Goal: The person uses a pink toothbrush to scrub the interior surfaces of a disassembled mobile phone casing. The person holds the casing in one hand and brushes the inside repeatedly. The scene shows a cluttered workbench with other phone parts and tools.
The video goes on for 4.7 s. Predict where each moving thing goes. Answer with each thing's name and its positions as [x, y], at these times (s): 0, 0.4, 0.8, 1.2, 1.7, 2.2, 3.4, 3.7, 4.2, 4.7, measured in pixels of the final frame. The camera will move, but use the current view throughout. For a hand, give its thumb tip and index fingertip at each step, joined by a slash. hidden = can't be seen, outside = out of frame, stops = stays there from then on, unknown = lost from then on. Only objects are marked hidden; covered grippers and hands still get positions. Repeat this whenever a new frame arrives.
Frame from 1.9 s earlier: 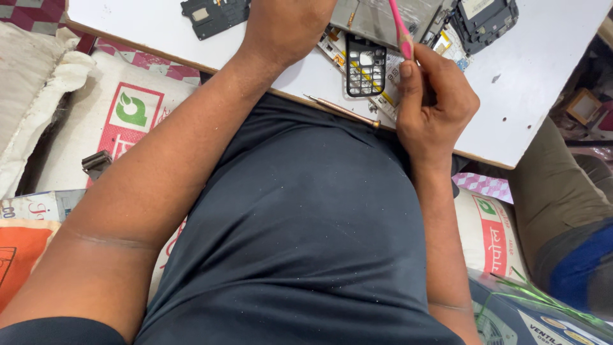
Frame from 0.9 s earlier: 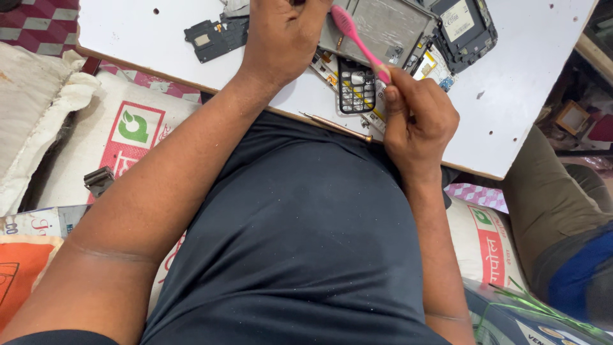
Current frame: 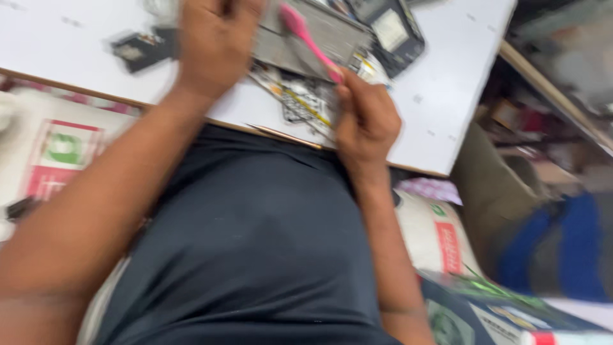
pink toothbrush: [321, 58] [321, 5] [380, 73] [321, 82] [348, 67] [336, 70] [357, 57] [358, 55] [328, 65] [323, 77]
gray metal phone casing: [308, 40] outside [377, 55] [334, 52] [336, 51] [335, 48] [331, 49] [331, 49] [330, 47] [338, 39]
left hand: outside/[258, 7] outside [337, 5]/outside outside [292, 1]/outside outside outside outside outside outside
right hand: [340, 81]/[342, 65] [334, 29]/[341, 9] [400, 107]/[399, 88] [348, 110]/[344, 88] [361, 99]/[368, 75] [352, 105]/[357, 82] [369, 94]/[377, 69] [367, 91]/[377, 68] [346, 102]/[349, 79] [345, 105]/[348, 87]

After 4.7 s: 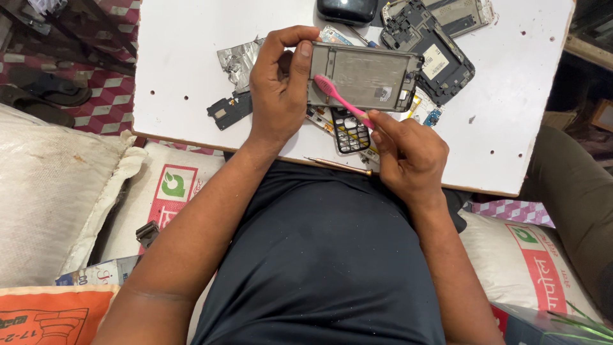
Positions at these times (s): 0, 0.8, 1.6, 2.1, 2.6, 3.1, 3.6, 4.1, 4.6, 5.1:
pink toothbrush: [351, 108] [365, 100] [394, 84] [387, 85] stops
gray metal phone casing: [359, 77] [345, 55] [351, 73] [354, 81] [350, 82] [354, 81] [359, 86] stops
left hand: [308, 47]/[315, 38] [288, 40]/[294, 33] [305, 50]/[307, 65] [311, 49]/[303, 75] [309, 53]/[300, 87] [308, 50]/[298, 83] [315, 63]/[304, 89] [317, 65]/[307, 84] [318, 64]/[306, 94] [318, 63]/[307, 86]
right hand: [374, 130]/[375, 114] [384, 123]/[387, 107] [404, 110]/[410, 96] [397, 108]/[401, 97] [398, 107]/[402, 97] [397, 107]/[400, 99] [396, 109]/[399, 99] [402, 105]/[399, 97] [399, 105]/[398, 99] [395, 107]/[397, 97]

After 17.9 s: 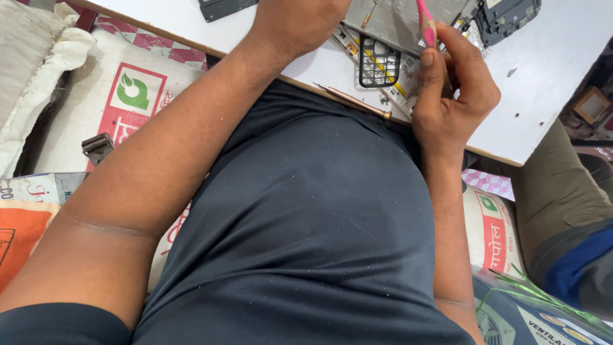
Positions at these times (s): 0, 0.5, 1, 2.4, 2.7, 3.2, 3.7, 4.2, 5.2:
pink toothbrush: [427, 24] [421, 29] [400, 38] [416, 31] [410, 32] [442, 22] [401, 36] [427, 27] [388, 42]
gray metal phone casing: hidden hidden hidden outside outside [415, 4] outside outside [416, 5]
right hand: [426, 49]/[438, 33] [424, 54]/[440, 30] [414, 68]/[422, 45] [424, 68]/[440, 43] [419, 71]/[435, 47] [432, 68]/[452, 42] [416, 76]/[431, 51] [430, 70]/[445, 46] [404, 79]/[417, 49]

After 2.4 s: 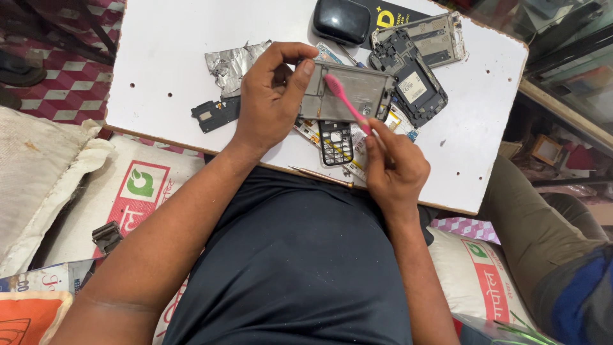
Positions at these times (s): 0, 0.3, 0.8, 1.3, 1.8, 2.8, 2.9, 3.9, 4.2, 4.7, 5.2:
pink toothbrush: [355, 113] [350, 114] [373, 104] [346, 117] [363, 109] [337, 122] [353, 110] [357, 108] [360, 107] [356, 103] [357, 102]
left hand: [310, 64]/[313, 55] [313, 67]/[315, 57] [313, 69]/[316, 60] [312, 66]/[315, 56] [311, 67]/[315, 57] [314, 65]/[315, 59] [313, 66]/[314, 60] [310, 70]/[317, 58] [309, 71]/[317, 59] [309, 67]/[312, 65] [312, 64]/[301, 83]
right hand: [368, 137]/[374, 119] [365, 140]/[371, 122] [375, 136]/[384, 116] [365, 143]/[370, 124] [373, 138]/[379, 120] [356, 146]/[359, 125] [364, 139]/[371, 119] [368, 136]/[375, 119] [370, 135]/[378, 119] [369, 131]/[376, 115] [366, 126]/[372, 113]

